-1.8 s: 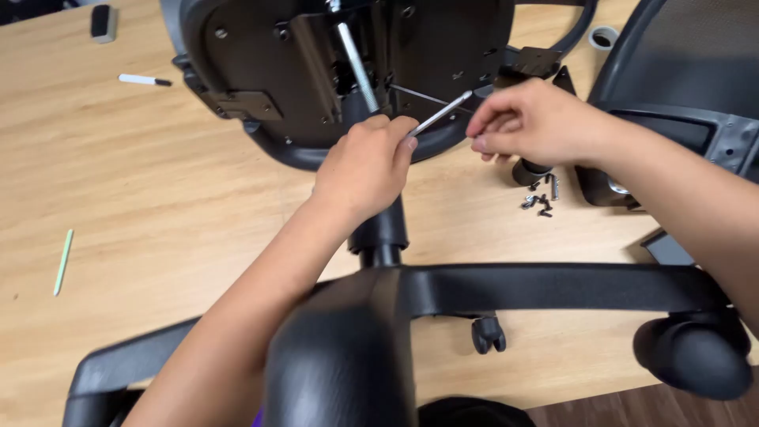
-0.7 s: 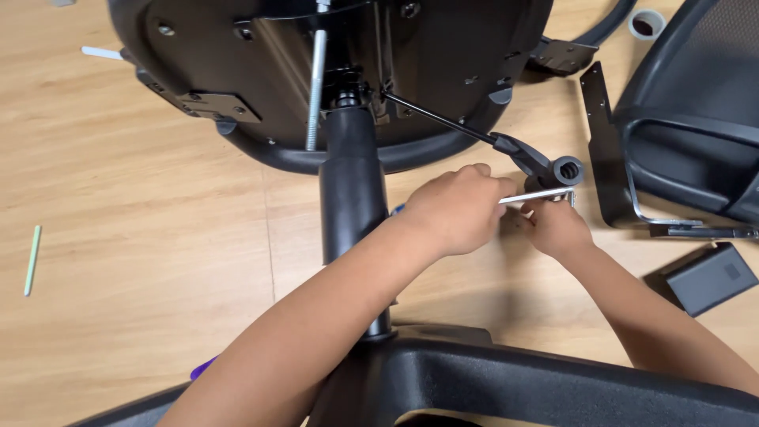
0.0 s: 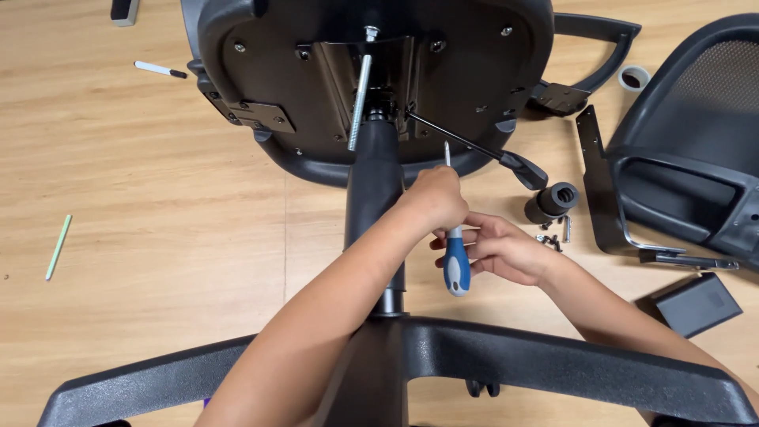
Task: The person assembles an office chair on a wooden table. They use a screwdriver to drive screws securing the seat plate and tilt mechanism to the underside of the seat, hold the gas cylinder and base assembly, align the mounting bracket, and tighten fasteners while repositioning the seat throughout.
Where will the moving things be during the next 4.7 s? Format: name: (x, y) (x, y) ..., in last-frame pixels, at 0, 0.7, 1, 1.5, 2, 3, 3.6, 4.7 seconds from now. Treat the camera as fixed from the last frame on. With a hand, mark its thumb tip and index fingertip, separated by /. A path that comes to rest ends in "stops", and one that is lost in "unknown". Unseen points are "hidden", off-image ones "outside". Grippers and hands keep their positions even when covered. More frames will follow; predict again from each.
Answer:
blue and grey screwdriver: (454, 231) (442, 217) (438, 218) (437, 220) (430, 221) (434, 220) (431, 218) (439, 220)
left hand: (454, 207)/(444, 193) (451, 229)/(451, 211) (449, 231)/(449, 217) (451, 230)/(445, 212) (463, 247)/(443, 214) (455, 239)/(441, 210) (450, 230)/(448, 211) (454, 239)/(446, 222)
right hand: (467, 253)/(439, 223) (454, 215)/(444, 197) (454, 223)/(441, 216) (455, 220)/(439, 219) (441, 228)/(424, 229) (444, 234)/(434, 236) (442, 233)/(432, 223) (446, 241)/(433, 224)

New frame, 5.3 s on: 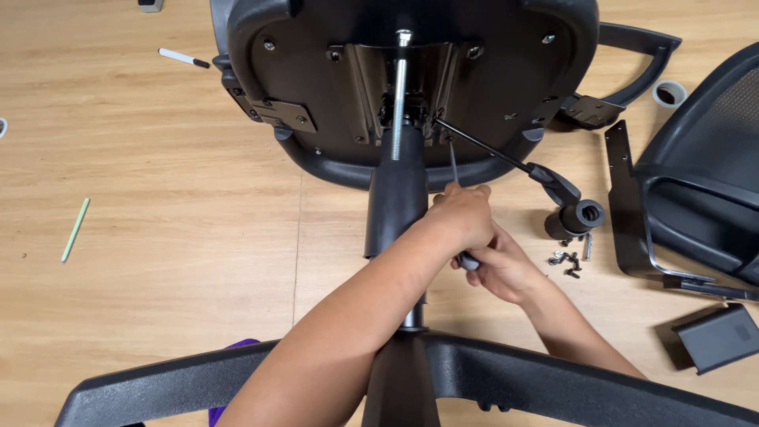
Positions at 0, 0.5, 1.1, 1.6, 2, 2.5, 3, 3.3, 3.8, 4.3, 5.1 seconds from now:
blue and grey screwdriver: (463, 225) (464, 226) (471, 225) (473, 225) (465, 228) (464, 223) (467, 215) (464, 213) (469, 210) stops
chair base with gas cylinder and tilt mechanism: (396, 219) (396, 219) (396, 219) (396, 219) (396, 219) (396, 219) (396, 219) (396, 219) (413, 235) stops
left hand: (479, 245)/(477, 202) (488, 244)/(473, 222) (489, 237)/(477, 205) (483, 230)/(469, 198) (485, 240)/(471, 224) (476, 209)/(474, 188) (448, 189)/(446, 183) (441, 194)/(441, 183) (429, 149)/(405, 130) (426, 147)/(391, 146) (427, 147)/(392, 147)
right hand: (470, 244)/(460, 226) (480, 235)/(461, 233) (492, 238)/(474, 224) (495, 232)/(467, 226) (484, 242)/(464, 234) (481, 244)/(461, 235) (484, 247)/(458, 225) (480, 245)/(455, 223) (487, 241)/(460, 217) stops

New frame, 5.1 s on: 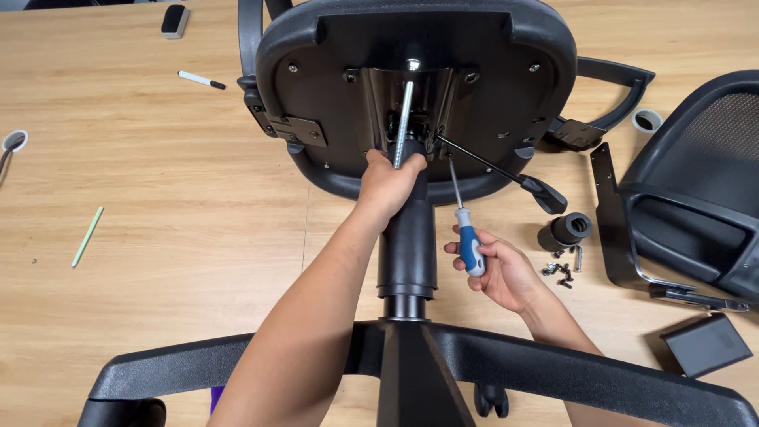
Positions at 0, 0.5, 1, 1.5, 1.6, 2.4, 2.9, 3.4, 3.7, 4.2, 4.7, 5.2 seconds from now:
right hand: (481, 247)/(455, 228) (482, 246)/(455, 227) (482, 247)/(456, 228) (487, 243)/(460, 225) (489, 242)/(461, 224) (498, 232)/(470, 220) (450, 253)/(449, 241) (480, 235)/(458, 233) (443, 238)/(443, 230) (471, 233)/(448, 231) (478, 218)/(449, 237) (476, 220)/(461, 234)

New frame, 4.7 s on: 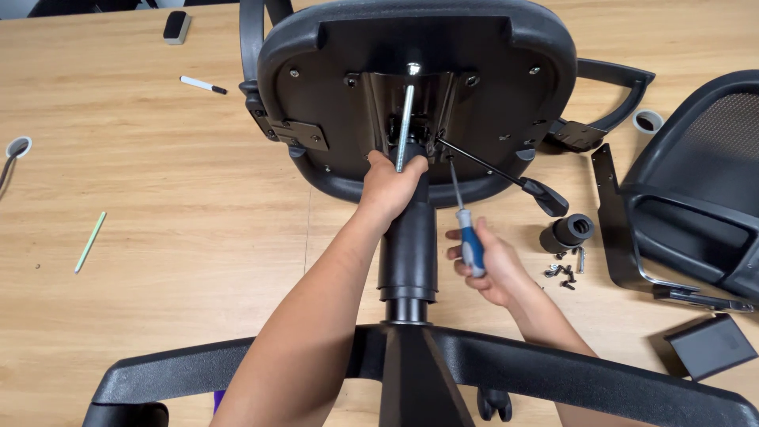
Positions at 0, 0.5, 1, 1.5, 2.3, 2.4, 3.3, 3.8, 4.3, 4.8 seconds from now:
right hand: (480, 221)/(451, 239) (477, 222)/(463, 236) (479, 231)/(474, 229) (478, 231)/(475, 226) (484, 232)/(460, 233) (483, 231)/(464, 234) (481, 230)/(461, 235) (479, 231)/(460, 234) (477, 232)/(454, 234) (479, 229)/(450, 232)

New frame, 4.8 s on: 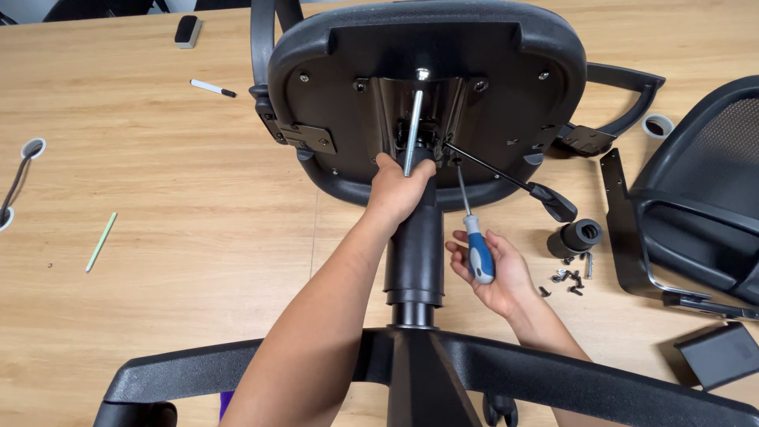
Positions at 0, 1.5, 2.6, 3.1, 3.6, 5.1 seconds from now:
blue and grey screwdriver: (471, 224) (475, 227) (471, 230) (471, 230) (471, 228) (466, 184)
chair base with gas cylinder and tilt mechanism: (416, 243) (414, 246) (416, 247) (415, 247) (413, 245) (401, 237)
small black screw: (458, 161) (452, 163) (454, 166) (454, 166) (452, 165) (440, 161)
left hand: (430, 164)/(393, 165) (426, 167)/(390, 163) (429, 168)/(392, 163) (427, 167)/(390, 163) (428, 167)/(391, 163) (414, 161)/(395, 153)
right hand: (487, 232)/(457, 234) (484, 238)/(479, 232) (484, 242)/(477, 237) (487, 242)/(477, 235) (479, 246)/(479, 230) (452, 163)/(443, 165)

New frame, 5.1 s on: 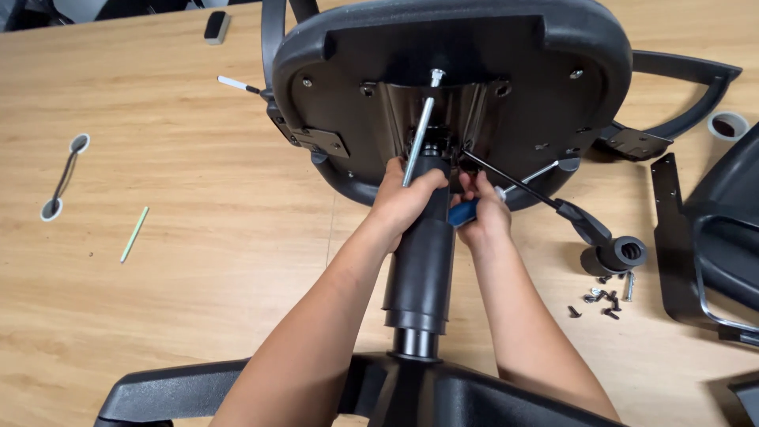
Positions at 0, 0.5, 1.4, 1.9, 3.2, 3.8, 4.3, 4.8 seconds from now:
blue and grey screwdriver: (497, 196) (495, 189) (580, 301) (591, 318) (397, 190) (401, 193) stops
chair base with gas cylinder and tilt mechanism: (422, 257) (422, 255) (437, 268) (447, 273) (476, 242) stops
small black screw: (470, 170) (467, 169) (559, 297) (563, 318) hidden hidden hidden hidden
left hand: (441, 177)/(420, 164) (439, 174)/(422, 163) (464, 195)/(417, 164) (478, 204)/(422, 170) (368, 166)/(367, 169) (383, 179)/(389, 185) (418, 162)/(419, 170) (413, 160)/(420, 164)
right hand: (483, 172)/(473, 174) (479, 167)/(474, 172) (563, 301)/(560, 311) (571, 317)/(568, 328) (393, 202)/(392, 205) (393, 202)/(405, 193) (387, 197)/(402, 189) (387, 210)/(383, 211)

